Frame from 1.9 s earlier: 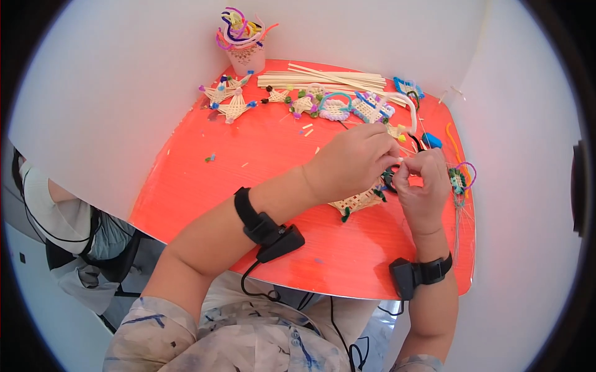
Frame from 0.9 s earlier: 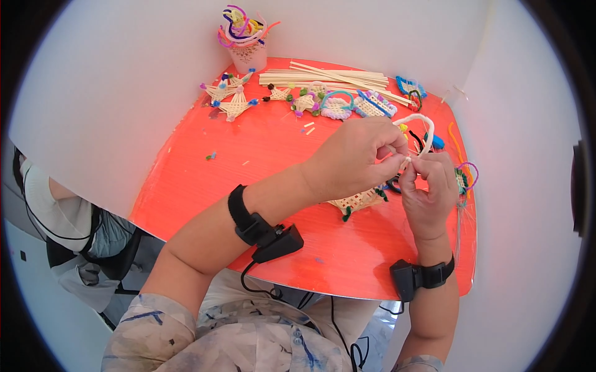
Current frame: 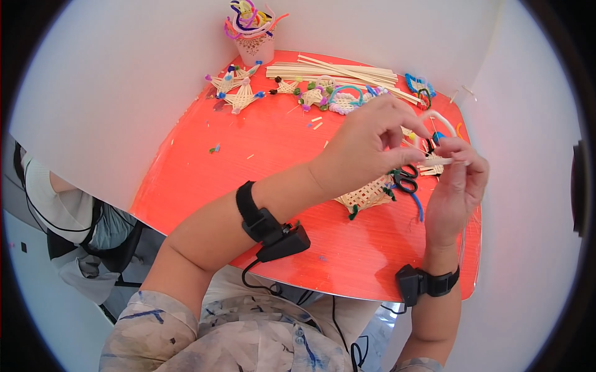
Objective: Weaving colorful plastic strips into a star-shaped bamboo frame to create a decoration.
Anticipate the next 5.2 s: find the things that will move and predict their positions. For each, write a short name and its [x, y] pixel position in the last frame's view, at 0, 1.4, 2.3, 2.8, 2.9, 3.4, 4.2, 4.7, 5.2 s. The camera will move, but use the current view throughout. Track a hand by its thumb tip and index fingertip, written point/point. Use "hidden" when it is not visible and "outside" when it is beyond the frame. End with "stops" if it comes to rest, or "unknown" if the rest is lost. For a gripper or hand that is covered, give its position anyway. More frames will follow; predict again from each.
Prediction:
white pipe cleaner: [441, 120] [399, 171] [401, 158] [388, 168] [386, 168] [386, 167] [389, 168] [392, 169] hidden
woven bamboo star frame with green and blue ties: [363, 193] [358, 195] [358, 194] [357, 198] [357, 198] [357, 199] [356, 200] stops
left hand: [418, 157]/[420, 144] [374, 172]/[376, 161] [372, 159]/[370, 157] [373, 165]/[371, 161] [375, 166]/[372, 161] [374, 166]/[373, 160] [376, 169]/[375, 165] stops
right hand: [456, 158]/[455, 151] [390, 177]/[395, 179] [396, 164]/[396, 167] [399, 168]/[399, 164] [397, 170]/[396, 167] [399, 173]/[396, 169] [399, 175]/[396, 174] [399, 178]/[396, 178] [394, 182]/[395, 177]

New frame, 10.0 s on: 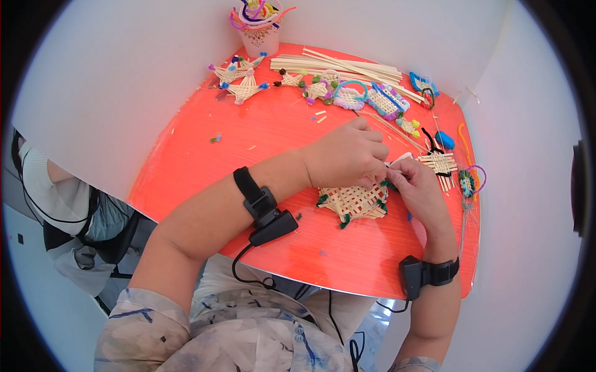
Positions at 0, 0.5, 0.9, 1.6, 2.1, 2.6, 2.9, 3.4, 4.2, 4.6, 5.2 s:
white pipe cleaner: [403, 157] [405, 156] [406, 155] [395, 174] [395, 173] [406, 157] [396, 173] [395, 173] [396, 171] [385, 166] [379, 172]
left hand: [368, 188]/[372, 178] [371, 178]/[367, 174] [368, 176]/[364, 174] [366, 175]/[364, 173] [364, 181]/[361, 178] [370, 178]/[367, 174] [366, 178]/[364, 176] [364, 179]/[363, 177] [374, 175]/[370, 170] [374, 176]/[372, 169] [374, 179]/[373, 166]
right hand: [391, 172]/[391, 173] [389, 175]/[391, 174] [385, 175]/[389, 174] [383, 176]/[386, 173] [382, 177]/[386, 174] [386, 177]/[387, 173] [390, 177]/[392, 171] [387, 176]/[388, 172] [385, 176]/[385, 170] [382, 180]/[385, 171] [383, 182]/[384, 176]

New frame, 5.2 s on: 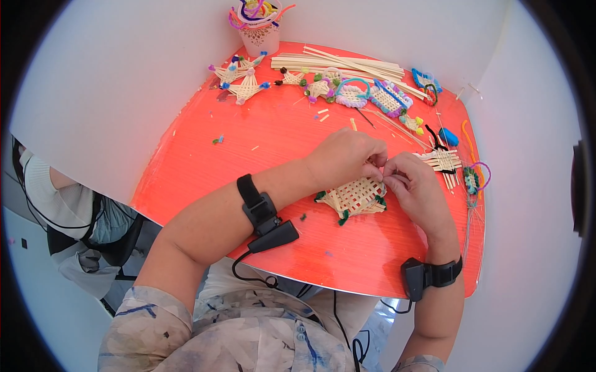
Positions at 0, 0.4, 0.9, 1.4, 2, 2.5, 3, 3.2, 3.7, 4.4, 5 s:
white pipe cleaner: [383, 171] [398, 177] [397, 178] [397, 179] [391, 170] [387, 163] [387, 164] [388, 164] [394, 173] [383, 163] [408, 166]
woven bamboo star frame with green and blue ties: [353, 195] [352, 195] [353, 195] [355, 196] [355, 199] [355, 200] [355, 199] [355, 198] [350, 196] [340, 190] [371, 198]
left hand: [378, 178]/[377, 165] [375, 178]/[377, 168] [376, 175]/[378, 169] [378, 173]/[378, 171] [375, 173]/[376, 171] [375, 175]/[375, 172] [376, 175]/[379, 172] [377, 177]/[379, 172] [373, 172]/[374, 168] [370, 184]/[372, 179] [378, 162]/[376, 160]
right hand: [387, 180]/[389, 175] [388, 180]/[390, 174] [389, 180]/[392, 175] [391, 177]/[395, 172] [389, 182]/[392, 177] [387, 184]/[392, 182] [390, 174]/[395, 171] [391, 174]/[396, 168] [391, 178]/[383, 169] [388, 185]/[387, 179] [400, 165]/[404, 159]

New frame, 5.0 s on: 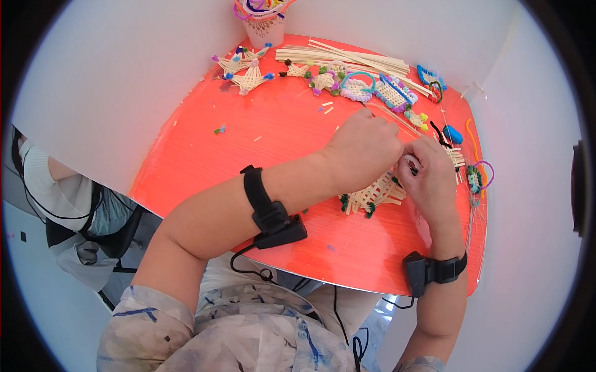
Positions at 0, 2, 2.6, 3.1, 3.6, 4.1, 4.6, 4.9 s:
white pipe cleaner: [413, 162] [411, 173] [414, 155] [415, 142] [411, 165] [429, 138] [427, 151] [451, 135]
woven bamboo star frame with green and blue ties: [374, 193] [392, 128] [377, 115] [382, 110] [397, 119] [394, 125] [401, 133] [423, 140]
left hand: [382, 156]/[380, 155] [398, 137]/[376, 83] [328, 66]/[364, 83] [371, 120]/[374, 94] [386, 129]/[380, 100] [390, 145]/[393, 105] [389, 139]/[391, 117] [404, 171]/[412, 123]
right hand: [405, 160]/[408, 154] [411, 140]/[409, 145] [398, 143]/[398, 142] [406, 137]/[413, 136] [418, 131]/[418, 135] [425, 132]/[429, 127] [431, 126]/[430, 130] [442, 124]/[443, 126]

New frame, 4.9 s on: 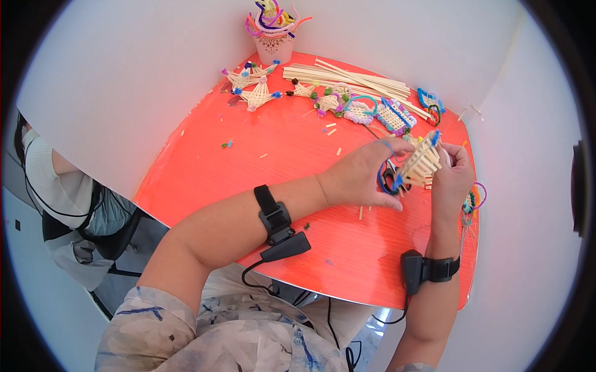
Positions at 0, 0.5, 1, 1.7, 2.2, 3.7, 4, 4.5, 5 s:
white pipe cleaner: [446, 158] [434, 145] [432, 140] [402, 204] [401, 201] [401, 193] [401, 193] [398, 187] [399, 184]
woven bamboo star frame with green and blue ties: [419, 163] [388, 178] [386, 180] [386, 157] [384, 155] [386, 150] [386, 149] [396, 146] [399, 147]
left hand: [400, 192]/[410, 147] [387, 134]/[409, 167] [384, 125]/[412, 157] [392, 203]/[409, 127] [391, 184]/[399, 122] [394, 161]/[389, 112] [394, 160]/[389, 112] [396, 157]/[391, 115] [393, 163]/[404, 128]
right hand: [438, 147]/[439, 149] [400, 158]/[403, 153] [399, 161]/[402, 157] [398, 178]/[402, 181] [401, 166]/[402, 174] [412, 156]/[407, 159] [413, 154]/[410, 158] [417, 149]/[418, 156] [412, 149]/[409, 153]

